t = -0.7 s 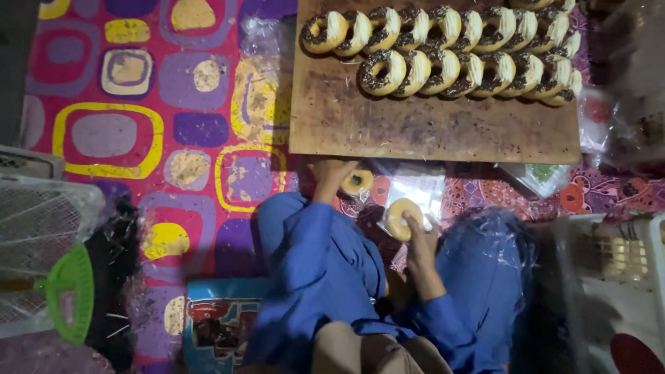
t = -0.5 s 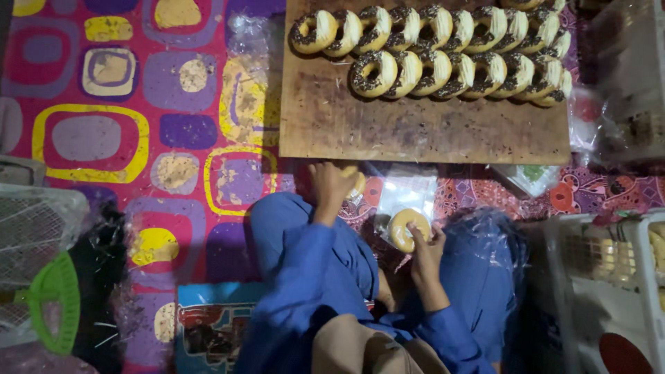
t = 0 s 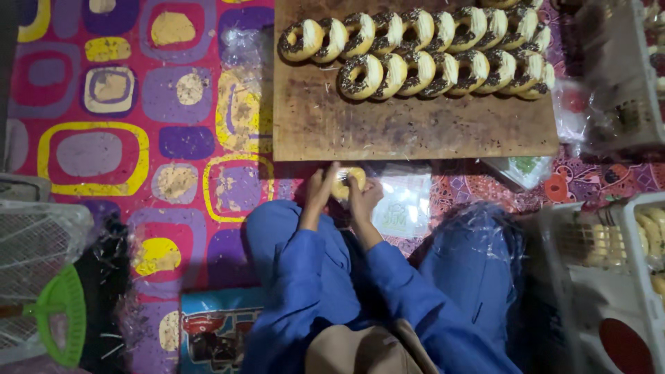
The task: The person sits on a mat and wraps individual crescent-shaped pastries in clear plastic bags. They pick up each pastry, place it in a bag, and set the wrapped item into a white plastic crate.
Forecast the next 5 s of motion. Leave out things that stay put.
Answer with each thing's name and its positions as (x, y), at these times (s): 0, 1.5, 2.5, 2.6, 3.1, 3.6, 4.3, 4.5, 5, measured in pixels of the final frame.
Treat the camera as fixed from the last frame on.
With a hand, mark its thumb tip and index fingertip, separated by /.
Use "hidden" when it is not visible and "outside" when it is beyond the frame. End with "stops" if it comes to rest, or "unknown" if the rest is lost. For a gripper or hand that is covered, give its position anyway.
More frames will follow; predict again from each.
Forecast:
plastic-wrapped golden donut: (352, 180) outside hidden hidden hidden hidden hidden hidden hidden
plastic-wrapped golden donut: (341, 188) outside hidden hidden hidden hidden hidden hidden hidden
donut with chocolate sprinkles and cream: (359, 77) (359, 77) (359, 77) (359, 77) (359, 77) (359, 77) (381, 173) (390, 229) (426, 236)
clear plastic bag with green logo: (400, 206) (400, 206) (400, 206) (400, 206) (408, 200) (388, 200) (301, 193) (333, 190) (353, 198)
left hand: (337, 166)/(333, 172) (663, 354)/outside (324, 241)/(322, 232) (310, 250)/(309, 241) (407, 215)/(394, 201) (371, 207)/(359, 187) (270, 194)/(287, 178) (309, 198)/(323, 181) (362, 212)/(360, 188)
right hand: (349, 173)/(368, 173) outside (415, 202)/(416, 187) (408, 196)/(410, 186) (410, 217)/(408, 214) (389, 243)/(398, 194) (377, 198)/(414, 131) (391, 254)/(432, 201) (425, 272)/(497, 224)

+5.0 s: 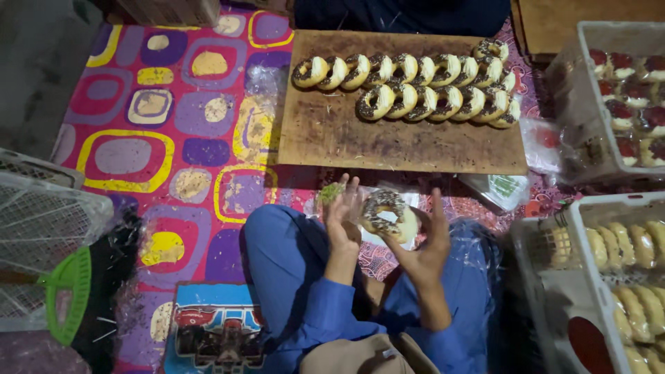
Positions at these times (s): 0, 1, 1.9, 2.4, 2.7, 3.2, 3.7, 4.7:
donut with chocolate sprinkles and cream: (389, 217) (358, 215) (369, 225) (374, 217) (404, 198) (425, 207) (334, 217) (352, 208)
clear plastic bag with green logo: (337, 197) (333, 201) (359, 216) (369, 214) (402, 199) (427, 207) (337, 216) (352, 210)
left hand: (337, 197)/(339, 178) (344, 222)/(372, 189) (349, 211)/(362, 190) (366, 216)/(375, 200) (346, 204)/(346, 189) (412, 229)/(413, 216) (334, 212)/(333, 207) (357, 207)/(350, 189)
right hand: (379, 235)/(436, 189) (359, 235)/(365, 207) (382, 246)/(416, 197) (407, 212)/(436, 183) (406, 206)/(406, 163) (450, 215)/(447, 198) (433, 213)/(429, 189) (384, 214)/(389, 218)

